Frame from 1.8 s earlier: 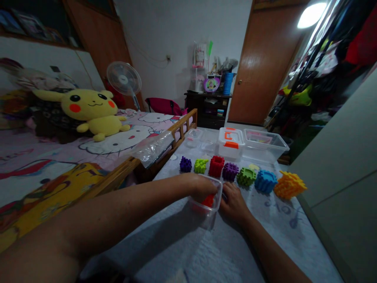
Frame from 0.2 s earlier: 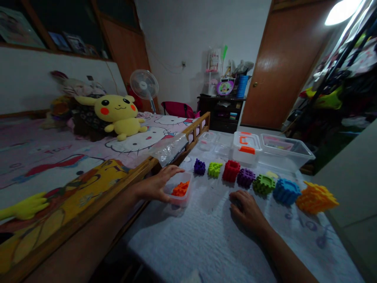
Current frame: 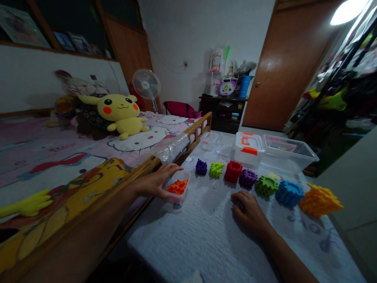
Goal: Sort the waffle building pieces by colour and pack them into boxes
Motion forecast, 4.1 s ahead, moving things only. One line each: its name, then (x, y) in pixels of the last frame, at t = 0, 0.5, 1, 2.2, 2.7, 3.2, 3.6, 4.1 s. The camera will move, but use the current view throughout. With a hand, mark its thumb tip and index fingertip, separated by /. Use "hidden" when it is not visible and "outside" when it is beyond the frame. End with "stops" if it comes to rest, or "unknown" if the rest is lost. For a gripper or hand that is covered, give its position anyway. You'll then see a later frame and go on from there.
clear box with pink latches: (209, 141) (209, 141) (209, 141) (209, 141) (209, 138) (210, 133) (210, 129) (233, 205)
clear plastic lid: (210, 137) (210, 137) (210, 137) (210, 137) (210, 133) (210, 129) (211, 125) (234, 200)
left hand: (175, 199)/(184, 170) (171, 197)/(177, 198) (171, 201)/(178, 194) (208, 143)/(207, 138) unknown
right hand: (234, 206)/(231, 201) (235, 206)/(231, 201) (235, 206)/(231, 201) (218, 195)/(213, 196) (220, 199)/(213, 195) (220, 197)/(213, 195) (219, 196)/(214, 195) unknown

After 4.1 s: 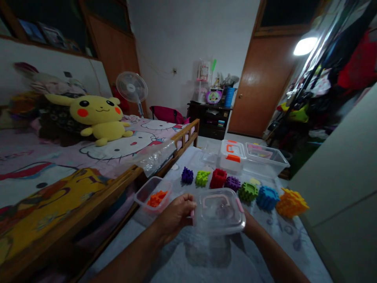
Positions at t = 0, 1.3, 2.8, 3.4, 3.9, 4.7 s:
clear box with pink latches: (218, 215) (215, 219) (216, 222) (205, 221) (209, 218) (209, 218)
clear plastic lid: (219, 210) (215, 212) (217, 215) (246, 212) (261, 225) (275, 236)
left hand: (198, 206)/(194, 205) (198, 201)/(199, 199) (199, 201)/(203, 199) (188, 203)/(193, 201) (186, 196)/(189, 197) (163, 205)/(164, 199)

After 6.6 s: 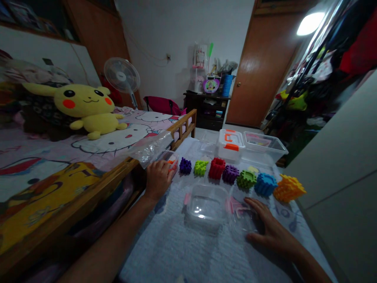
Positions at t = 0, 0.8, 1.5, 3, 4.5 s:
dark violet waffle piece stack: (185, 166) hidden hidden (206, 208) (198, 208)
left hand: (173, 169)/(171, 167) (189, 171)/(196, 161) (185, 177)/(190, 171) (200, 212)/(209, 206) (203, 206)/(219, 213)

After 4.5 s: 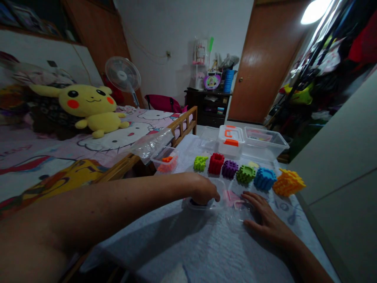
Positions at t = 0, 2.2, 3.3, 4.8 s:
lime green waffle piece stack: (200, 164) (203, 162) (217, 187) (221, 187)
left hand: (201, 199)/(217, 206) (200, 172)/(205, 163) (213, 201)/(220, 185) (219, 200)/(223, 184)
right hand: (244, 221)/(241, 197) (236, 218)/(233, 194) stops

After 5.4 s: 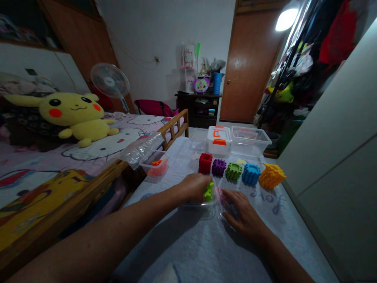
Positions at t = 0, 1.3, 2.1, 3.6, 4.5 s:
left hand: (208, 201)/(210, 190) (200, 201)/(212, 185) (202, 199)/(207, 185) (203, 192)/(214, 189) (201, 186)/(210, 182)

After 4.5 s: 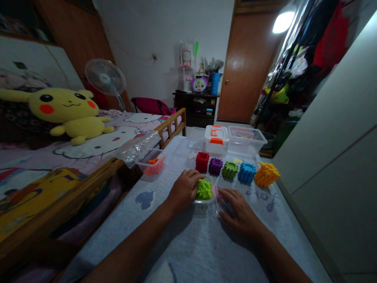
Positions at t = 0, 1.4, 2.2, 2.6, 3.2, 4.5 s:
clear plastic lid: (227, 204) (241, 205) (191, 188) (191, 188) (195, 189) (195, 188)
left hand: (198, 184)/(206, 180) (198, 184)/(204, 178) (179, 179)/(182, 175) (182, 181)/(181, 175) (184, 183)/(182, 184) (183, 185)/(181, 183)
right hand: (223, 211)/(218, 192) (239, 219)/(236, 185) (191, 206)/(191, 177) (190, 205)/(192, 177) (209, 186)/(210, 185) (218, 183)/(213, 178)

